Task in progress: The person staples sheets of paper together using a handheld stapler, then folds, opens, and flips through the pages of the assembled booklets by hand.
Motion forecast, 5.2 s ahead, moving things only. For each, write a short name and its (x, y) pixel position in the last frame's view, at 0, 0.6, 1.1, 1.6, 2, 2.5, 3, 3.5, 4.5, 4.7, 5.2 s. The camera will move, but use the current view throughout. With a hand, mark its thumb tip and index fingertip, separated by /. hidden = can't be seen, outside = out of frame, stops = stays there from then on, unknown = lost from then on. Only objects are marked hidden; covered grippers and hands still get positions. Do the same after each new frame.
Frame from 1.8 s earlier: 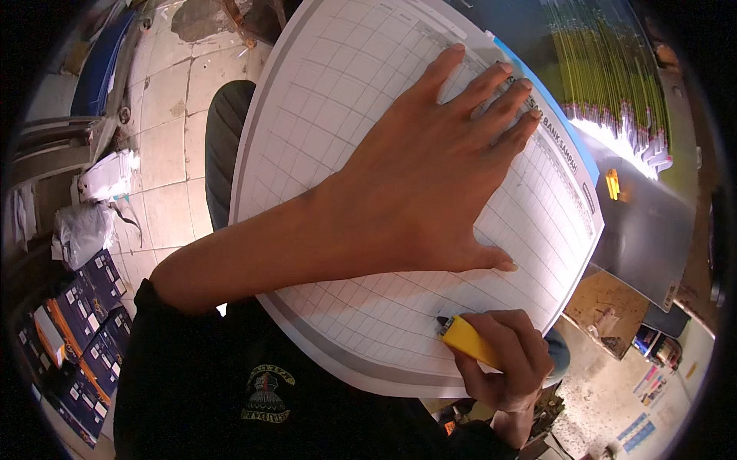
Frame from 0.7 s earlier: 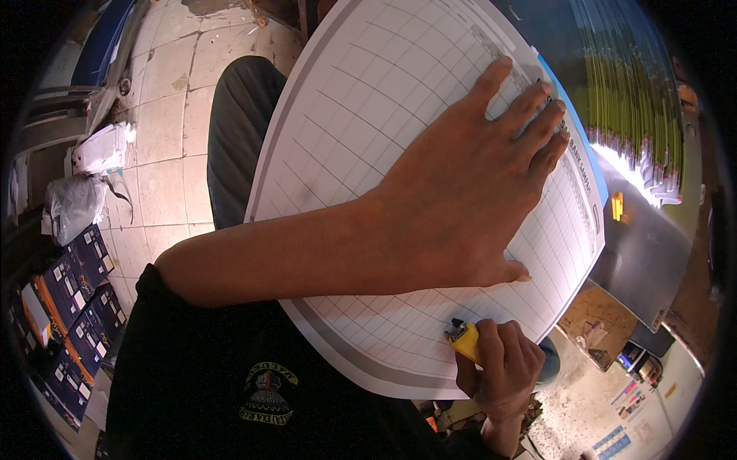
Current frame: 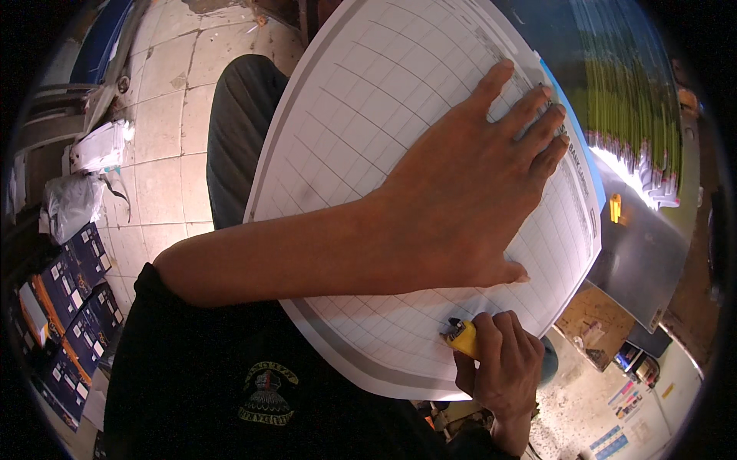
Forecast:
yellow handheld stapler: (464, 338) (488, 335) (487, 345) (472, 346) (461, 348) (464, 349) stops
left hand: (519, 253)/(551, 142) (501, 204)/(541, 119) (510, 227)/(543, 126) (510, 224)/(546, 131) (512, 227)/(545, 132) (523, 229)/(547, 132) (517, 218)/(546, 128) (523, 204)/(551, 120) (526, 209)/(549, 123) (533, 209)/(553, 121) (523, 220)/(547, 132)
right hand: (452, 346)/(475, 315) (456, 345)/(472, 324) (462, 345)/(487, 318) (453, 347)/(475, 318) (438, 347)/(465, 321) (430, 355)/(464, 324) (438, 357)/(468, 327) (433, 355)/(467, 328) (433, 354)/(469, 323) (430, 357)/(467, 324) (428, 357)/(466, 324)

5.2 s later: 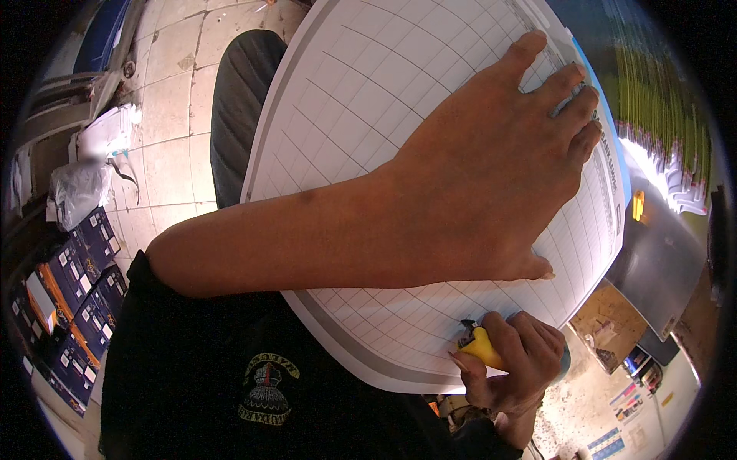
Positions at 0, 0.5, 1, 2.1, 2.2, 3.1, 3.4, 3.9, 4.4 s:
yellow handheld stapler: (481, 347) (475, 352) (463, 351) (464, 346) (464, 345) (463, 348) (461, 348) (463, 347) (507, 354)
blue and green ledger booklet: (426, 198) (427, 198) (428, 197) (433, 195) (433, 195) (436, 197) (436, 196) (438, 196) (444, 197)
left hand: (547, 210)/(577, 117) (536, 222)/(565, 116) (541, 225)/(571, 116) (535, 230)/(569, 113) (535, 230)/(569, 113) (529, 239)/(570, 117) (528, 245)/(571, 120) (527, 247)/(575, 119) (535, 252)/(579, 123)
right hand: (439, 353)/(482, 319) (426, 362)/(477, 327) (422, 354)/(474, 330) (428, 349)/(475, 328) (429, 350)/(475, 328) (426, 351)/(474, 331) (430, 353)/(470, 332) (425, 347)/(469, 327) (466, 360)/(502, 322)

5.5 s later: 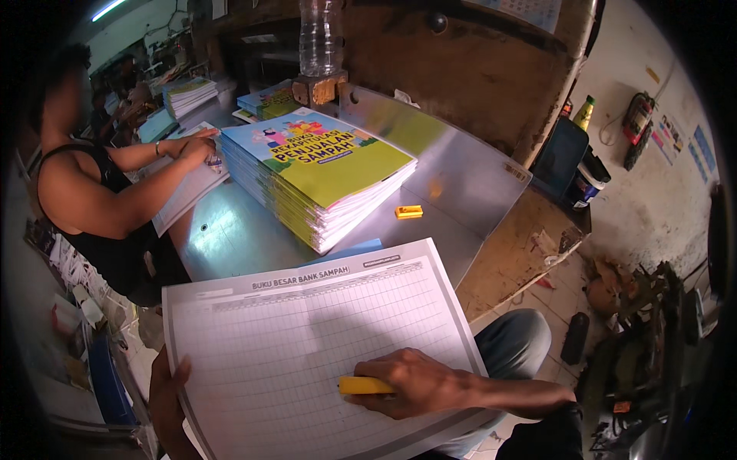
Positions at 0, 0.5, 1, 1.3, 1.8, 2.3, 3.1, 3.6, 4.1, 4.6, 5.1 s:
yellow handheld stapler: (368, 385) (496, 301) (492, 307) (507, 294) (445, 363) (484, 324) (371, 321) (356, 319) (351, 324) (361, 322) (354, 316)
blue and green ledger booklet: (322, 356) (191, 358) hidden (199, 287) (276, 350) (295, 363) (313, 367) (303, 362) stops
right hand: (357, 399)/(353, 385) (463, 308)/(464, 297) (456, 315)/(465, 302) (470, 299)/(477, 290) (418, 376)/(429, 349) (452, 340)/(458, 319) (374, 331)/(351, 310) (362, 329)/(336, 313) (357, 335)/(331, 316) (372, 325)/(340, 310) (350, 334)/(338, 318)

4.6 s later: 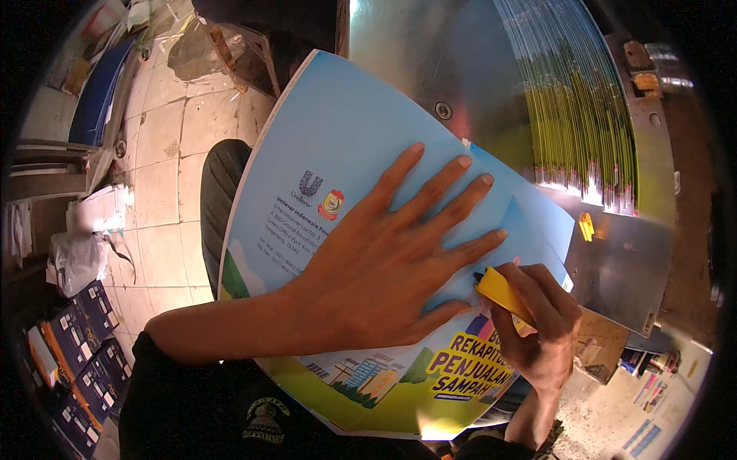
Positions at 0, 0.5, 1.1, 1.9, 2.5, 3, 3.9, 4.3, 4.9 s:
yellow handheld stapler: (504, 294) (506, 283) (521, 266) (520, 248) (433, 384) (443, 389) (419, 394) (444, 382) (522, 336)
blue and green ledger booklet: (397, 264) (408, 278) (434, 292) (415, 288) (407, 276) (385, 285) (391, 281) (391, 281) (402, 289)
left hand: (464, 308)/(498, 238) (453, 308)/(501, 210) (449, 260)/(509, 236) (283, 231)/(335, 177) (395, 399)/(472, 321) (409, 396)/(468, 320) (405, 394)/(469, 321) (406, 399)/(475, 319) (383, 383)/(438, 376)
right hand: (502, 301)/(505, 265) (481, 292)/(490, 264) (510, 261)/(500, 253) (520, 242)/(505, 236) (435, 399)/(444, 365) (437, 398)/(438, 370) (424, 391)/(421, 380) (420, 391)/(434, 364) (508, 347)/(505, 316)

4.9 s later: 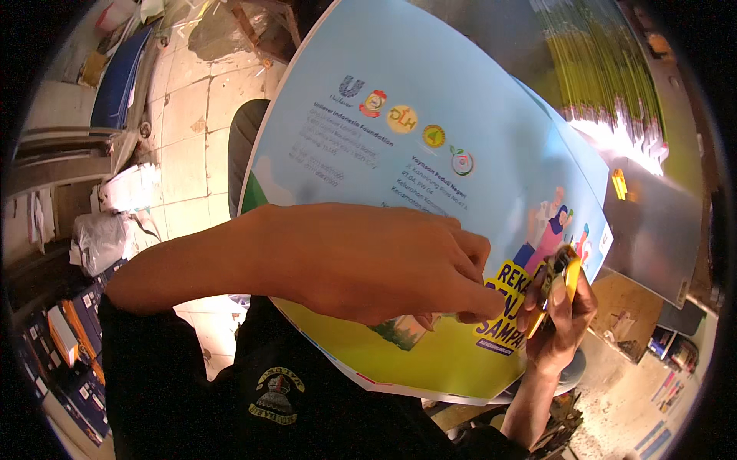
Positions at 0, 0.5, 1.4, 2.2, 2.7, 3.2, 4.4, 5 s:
yellow handheld stapler: (564, 282) (549, 266) hidden hidden (614, 243) stops
blue and green ledger booklet: (438, 213) (475, 214) (518, 102) (668, 193) hidden (614, 46) stops
blue and green ledger booklet: (585, 155) (585, 155) (585, 155) (585, 155) (585, 155) (585, 155) (445, 225) (564, 291)
left hand: (416, 324)/(478, 315) (442, 228)/(475, 181) outside unknown
right hand: (552, 287)/(546, 259) (529, 265)/(534, 235) (665, 271)/(635, 215) (662, 299)/(669, 251) (696, 325)/(686, 283) (684, 298)/(676, 273) (495, 299)/(548, 213) (689, 372)/(679, 169)

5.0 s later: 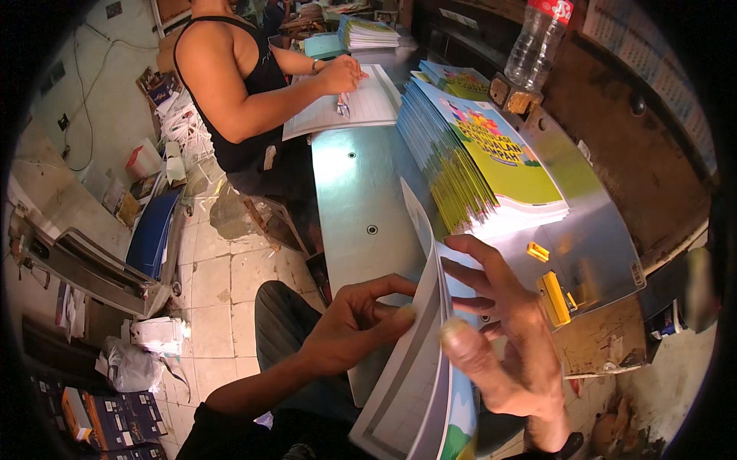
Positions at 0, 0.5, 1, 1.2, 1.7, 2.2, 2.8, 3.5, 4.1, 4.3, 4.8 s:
blue and green ledger booklet: (424, 345) (435, 343) (388, 351) (383, 346) (397, 340) (391, 342) (401, 344) (386, 341) (379, 341) (382, 338) (383, 356)
left hand: (409, 313)/(423, 297) (292, 289)/(299, 275) (269, 287)/(268, 270) (272, 284)/(268, 263) (325, 309)/(325, 276) (333, 303)/(305, 253) (337, 316)/(310, 277) (311, 307)/(308, 290) (245, 299)/(249, 283) (245, 293)/(246, 273) (333, 364)/(343, 312)
right hand: (441, 329)/(461, 240) (563, 365)/(586, 310) (515, 383)/(530, 347) (509, 377)/(531, 337) (465, 384)/(513, 315) (465, 391)/(517, 321) (464, 391)/(515, 320) (467, 387)/(514, 321) (473, 382)/(517, 320) (446, 376)/(475, 307) (377, 422)/(378, 298)

